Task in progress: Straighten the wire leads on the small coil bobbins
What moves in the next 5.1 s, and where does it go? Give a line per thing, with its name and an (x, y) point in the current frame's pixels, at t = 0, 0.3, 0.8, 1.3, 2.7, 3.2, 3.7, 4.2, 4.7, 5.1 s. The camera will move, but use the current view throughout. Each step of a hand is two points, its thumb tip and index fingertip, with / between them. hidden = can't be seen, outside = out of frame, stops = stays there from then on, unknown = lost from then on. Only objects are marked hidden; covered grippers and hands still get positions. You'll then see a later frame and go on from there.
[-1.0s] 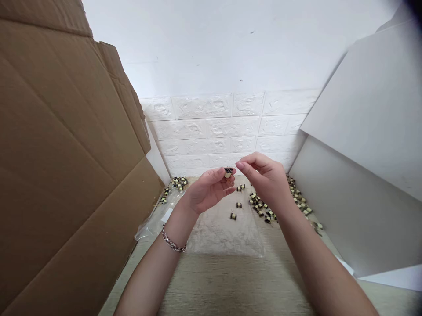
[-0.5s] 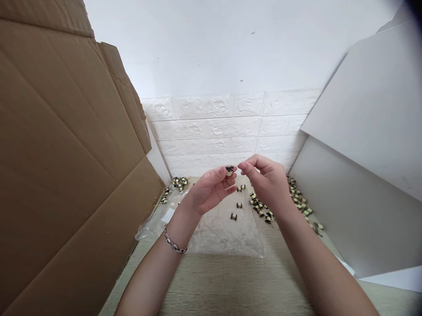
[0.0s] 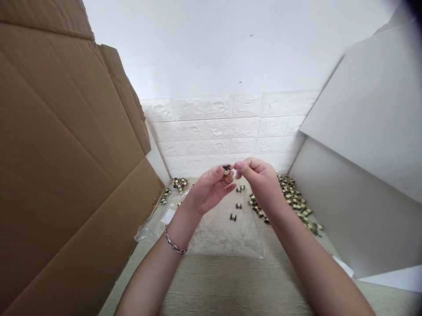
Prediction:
left hand: (223, 167)/(230, 169) (223, 166)/(230, 169) (224, 167)/(230, 167) (228, 170)/(233, 172) (227, 174)/(229, 165) (225, 173)/(223, 167) (224, 169)/(221, 165) (231, 173)/(227, 169) stops
right hand: (237, 163)/(239, 175) (238, 161)/(239, 172) (242, 164)/(240, 160) (237, 169)/(232, 170) (234, 167)/(231, 170) (236, 167)/(234, 171) (250, 160)/(247, 166) (236, 164)/(233, 167) (235, 165)/(233, 170) (236, 167)/(235, 174)

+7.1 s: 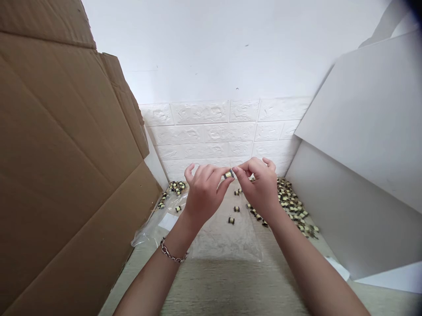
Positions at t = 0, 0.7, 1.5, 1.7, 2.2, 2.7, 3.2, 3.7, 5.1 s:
small yellow and black coil bobbin: (229, 175) (226, 179) (217, 182) (215, 182) (224, 175) (225, 176) (225, 177) (224, 176) (220, 171)
left hand: (231, 178)/(229, 173) (228, 182)/(228, 177) (222, 183)/(219, 187) (220, 182)/(218, 185) (223, 172)/(228, 176) (225, 175)/(229, 179) (226, 176)/(228, 181) (226, 179)/(226, 180) (221, 174)/(219, 168)
right hand: (235, 168)/(240, 177) (230, 172)/(237, 180) (222, 180)/(224, 186) (220, 182)/(221, 188) (231, 174)/(229, 176) (232, 176)/(227, 177) (232, 177)/(226, 177) (230, 181)/(225, 181) (225, 179)/(222, 187)

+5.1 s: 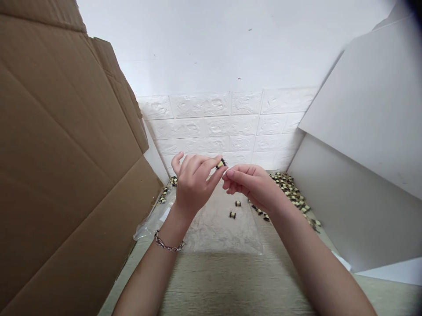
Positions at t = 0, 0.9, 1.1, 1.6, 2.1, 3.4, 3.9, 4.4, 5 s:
small yellow and black coil bobbin: (221, 164) (223, 164) (224, 165) (222, 164) (222, 165) (231, 172) (231, 175) (221, 164) (226, 168)
left hand: (222, 168)/(220, 161) (222, 169)/(221, 163) (222, 169)/(223, 163) (222, 168)/(221, 164) (224, 169)/(222, 161) (231, 171)/(234, 176) (231, 174)/(235, 180) (219, 161)/(225, 164) (224, 165)/(227, 171)
right hand: (226, 173)/(223, 181) (232, 166)/(227, 180) (229, 170)/(226, 182) (227, 171)/(226, 180) (237, 164)/(236, 174) (237, 167)/(238, 175) (238, 173)/(240, 182) (243, 171)/(241, 179) (235, 168)/(228, 169)

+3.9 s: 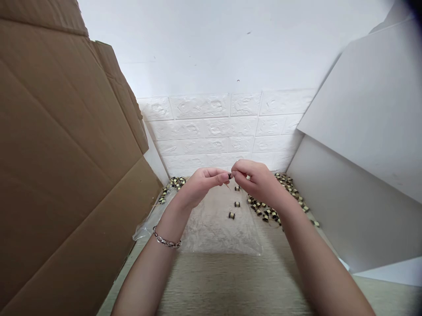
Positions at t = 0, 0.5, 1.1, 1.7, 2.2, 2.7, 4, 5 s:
small yellow and black coil bobbin: (229, 176) (220, 165) (225, 169) (225, 171) (226, 171) (223, 167) (242, 168) (222, 174)
left hand: (230, 175)/(233, 181) (218, 162)/(224, 165) (223, 166)/(225, 172) (227, 168)/(227, 175) (226, 167)/(229, 174) (218, 162)/(229, 167) (234, 178)/(230, 154) (232, 178)/(230, 171)
right hand: (236, 173)/(238, 182) (241, 172)/(240, 180) (233, 169)/(226, 170) (233, 170)/(225, 172) (233, 170)/(226, 171) (243, 162)/(234, 159) (236, 166)/(235, 171) (253, 151)/(249, 147)

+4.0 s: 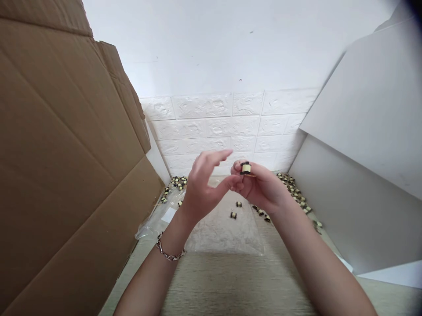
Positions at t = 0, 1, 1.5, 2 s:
small yellow and black coil bobbin: (245, 168) (225, 173) hidden hidden
left hand: (237, 177)/(233, 154) (234, 177)/(233, 171) (241, 192)/(240, 193) (238, 185)/(236, 185)
right hand: (238, 165)/(237, 171) (256, 150)/(252, 146) (299, 194)/(291, 188) (341, 258)/(336, 252)

